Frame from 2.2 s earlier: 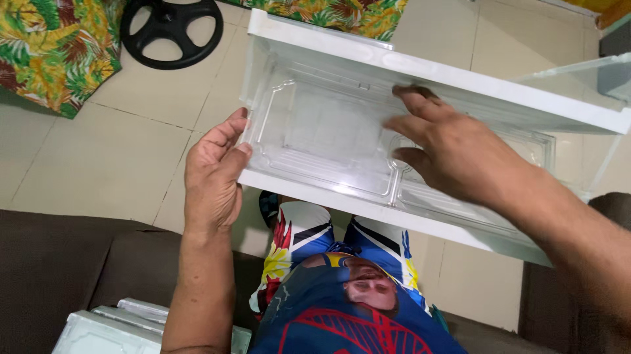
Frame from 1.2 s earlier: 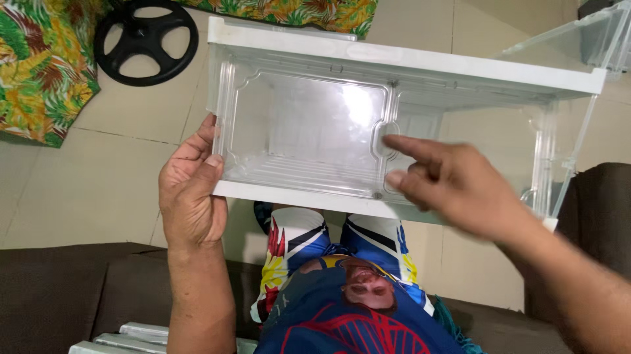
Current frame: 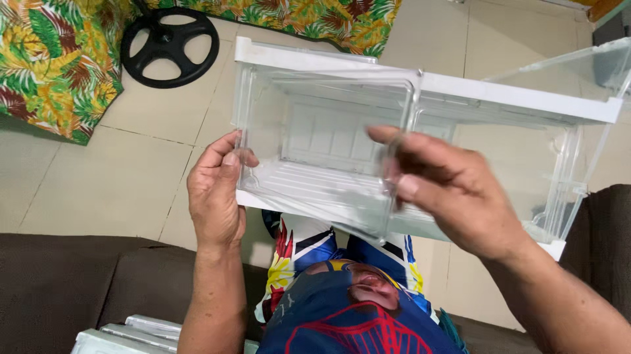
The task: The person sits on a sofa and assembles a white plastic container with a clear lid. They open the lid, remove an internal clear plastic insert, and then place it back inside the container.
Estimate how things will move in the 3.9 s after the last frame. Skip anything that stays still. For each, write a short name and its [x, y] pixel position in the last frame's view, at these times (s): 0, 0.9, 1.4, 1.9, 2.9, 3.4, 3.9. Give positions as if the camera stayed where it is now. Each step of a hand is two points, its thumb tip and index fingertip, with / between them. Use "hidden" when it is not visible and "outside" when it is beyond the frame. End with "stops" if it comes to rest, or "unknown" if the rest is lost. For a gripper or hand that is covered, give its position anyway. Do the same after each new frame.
white and clear plastic container: [409, 148] [427, 148] [433, 145] [429, 150] [416, 152] [412, 156] [416, 161]
left hand: [234, 157]/[239, 135] [273, 178]/[261, 144] [295, 196]/[296, 180] [225, 116]/[216, 65] [254, 72]/[280, 71] [257, 74]/[282, 74] [263, 79]/[287, 81]
right hand: [403, 183]/[377, 136] [320, 100]/[308, 103] [297, 85]/[281, 100] [297, 80]/[279, 100] [309, 90]/[286, 101] [303, 96]/[286, 103] [305, 106]/[289, 103]

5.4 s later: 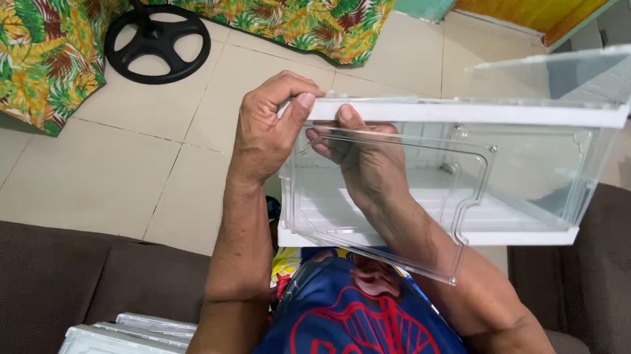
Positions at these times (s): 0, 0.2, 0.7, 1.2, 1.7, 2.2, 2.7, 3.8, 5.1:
white and clear plastic container: [442, 169] [441, 169] [444, 170] [441, 166] [445, 164] [437, 159] [444, 152] [437, 154] [441, 158]
left hand: [312, 95]/[319, 98] [309, 95]/[318, 101] [328, 118]/[338, 104] [342, 126]/[362, 96] [348, 129]/[370, 98] [352, 136]/[368, 108] [351, 151]/[329, 149] [318, 132]/[322, 123] [320, 146]/[371, 112]
right hand: [347, 106]/[334, 121] [356, 113]/[336, 124] [383, 127]/[365, 139] [380, 128]/[366, 134] [381, 124]/[368, 124] [375, 137]/[367, 134] [380, 137]/[374, 132] [405, 134]/[366, 138] [376, 146]/[366, 142]

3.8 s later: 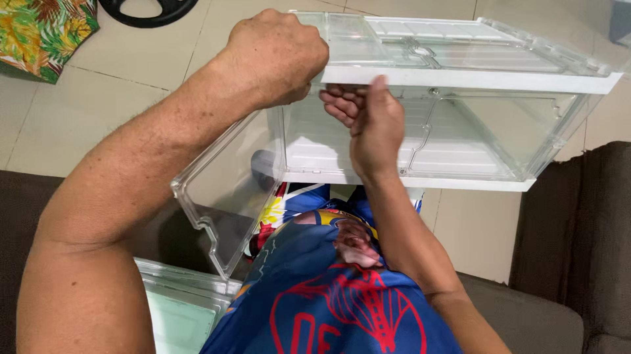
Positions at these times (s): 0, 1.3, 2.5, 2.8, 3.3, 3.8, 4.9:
white and clear plastic container: [424, 103] [428, 108] [424, 99] [413, 90] [419, 95] [415, 105] [408, 118]
left hand: [291, 79]/[295, 68] [293, 94]/[349, 53] [297, 95]/[352, 55] [298, 88]/[350, 54] [286, 89]/[345, 56] [284, 121]/[313, 41] [300, 226]/[275, 183]
right hand: [384, 79]/[344, 85] [353, 94]/[344, 90] [358, 88]/[339, 90] [356, 79]/[337, 85] [371, 83]/[366, 88] [363, 86]/[361, 92] [344, 93]/[346, 92]

